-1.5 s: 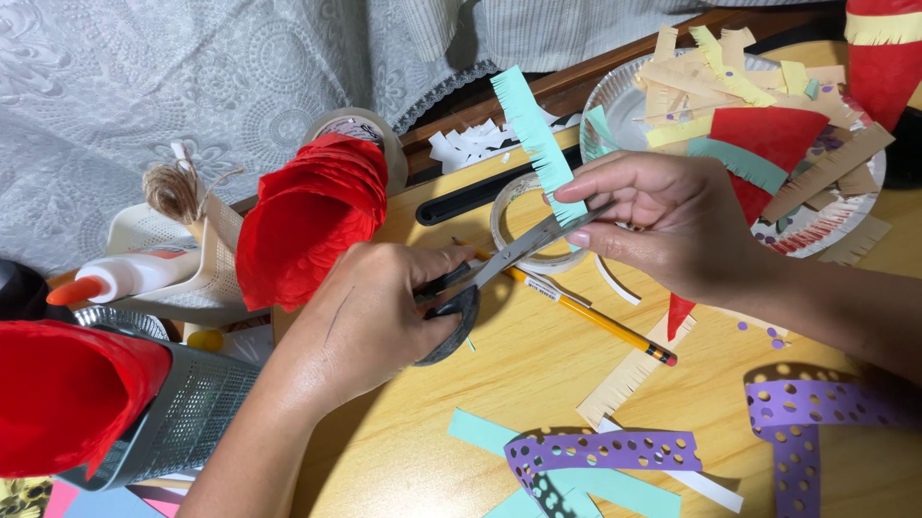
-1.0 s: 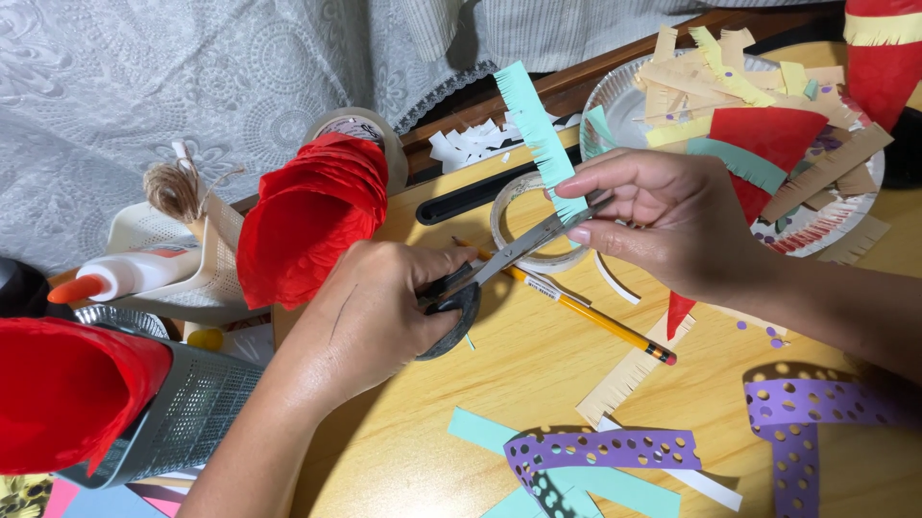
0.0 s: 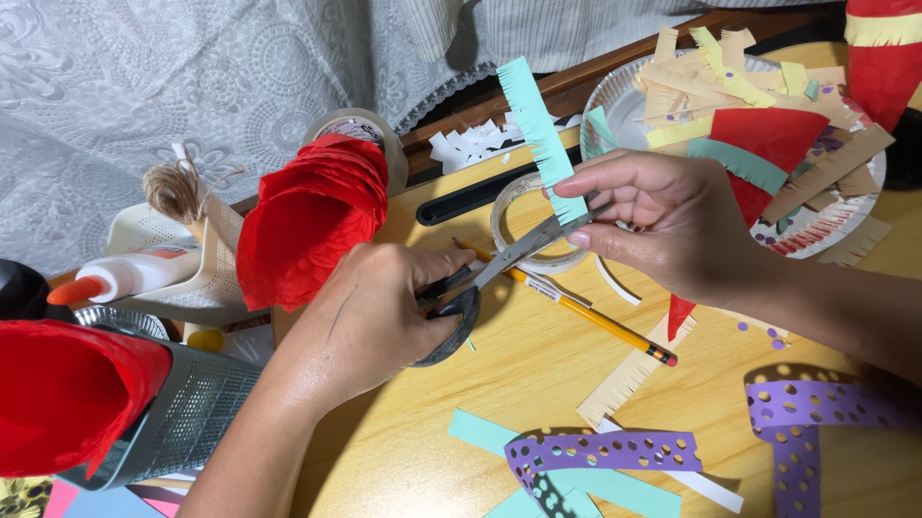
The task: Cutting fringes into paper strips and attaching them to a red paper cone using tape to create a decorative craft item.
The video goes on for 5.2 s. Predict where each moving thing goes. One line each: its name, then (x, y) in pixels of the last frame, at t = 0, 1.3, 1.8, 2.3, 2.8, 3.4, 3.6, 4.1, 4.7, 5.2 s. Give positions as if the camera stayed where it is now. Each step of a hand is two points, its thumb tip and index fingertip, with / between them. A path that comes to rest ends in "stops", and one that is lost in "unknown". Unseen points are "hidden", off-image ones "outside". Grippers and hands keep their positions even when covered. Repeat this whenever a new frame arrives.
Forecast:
left hand: (457, 313)/(487, 277) (451, 317)/(483, 276) (456, 314)/(479, 282) (451, 315)/(478, 288) (453, 313)/(482, 287) (463, 310)/(473, 299) (456, 314)/(477, 282) (449, 316)/(478, 279) (450, 315)/(480, 288) (451, 315)/(477, 293)

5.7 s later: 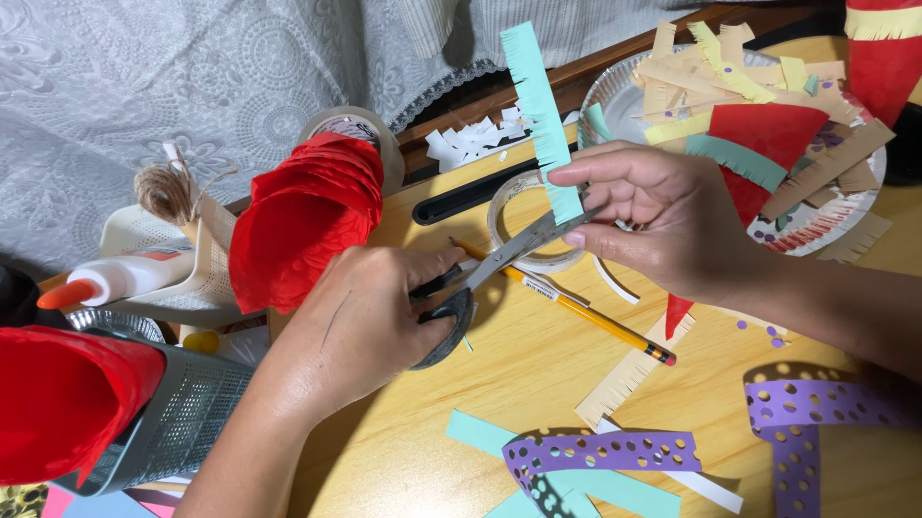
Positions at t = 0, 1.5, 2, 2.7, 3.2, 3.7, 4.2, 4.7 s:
left hand: (445, 317)/(477, 268) (448, 317)/(473, 297) (449, 318)/(478, 273) (446, 322)/(478, 295) (447, 321)/(485, 273) (451, 320)/(484, 288) (449, 322)/(492, 271) (459, 313)/(489, 269)

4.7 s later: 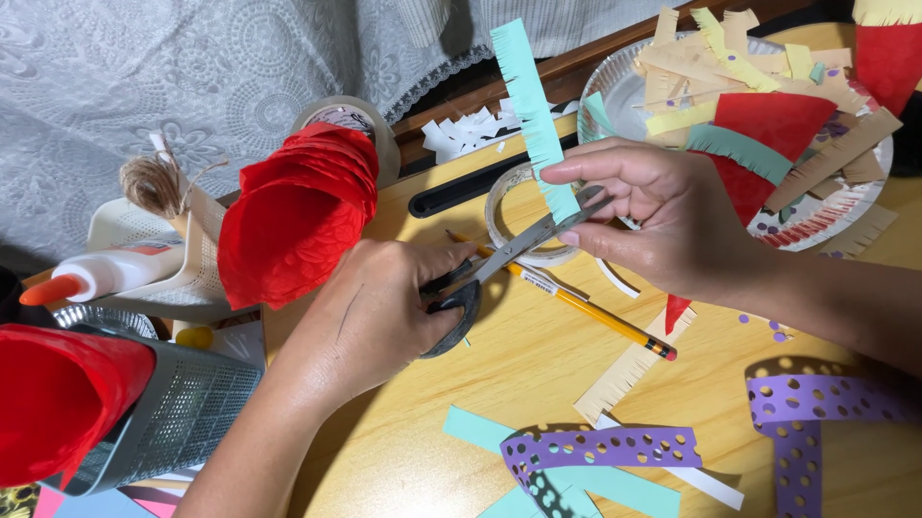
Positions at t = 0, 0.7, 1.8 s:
mint green fringed paper strip: (536, 121) (551, 101) (544, 135)
left hand: (456, 307)/(486, 262) (435, 311)/(458, 248) (453, 310)/(470, 290)
right hand: (565, 236)/(550, 177) (568, 228)/(562, 162) (571, 200)/(558, 183)

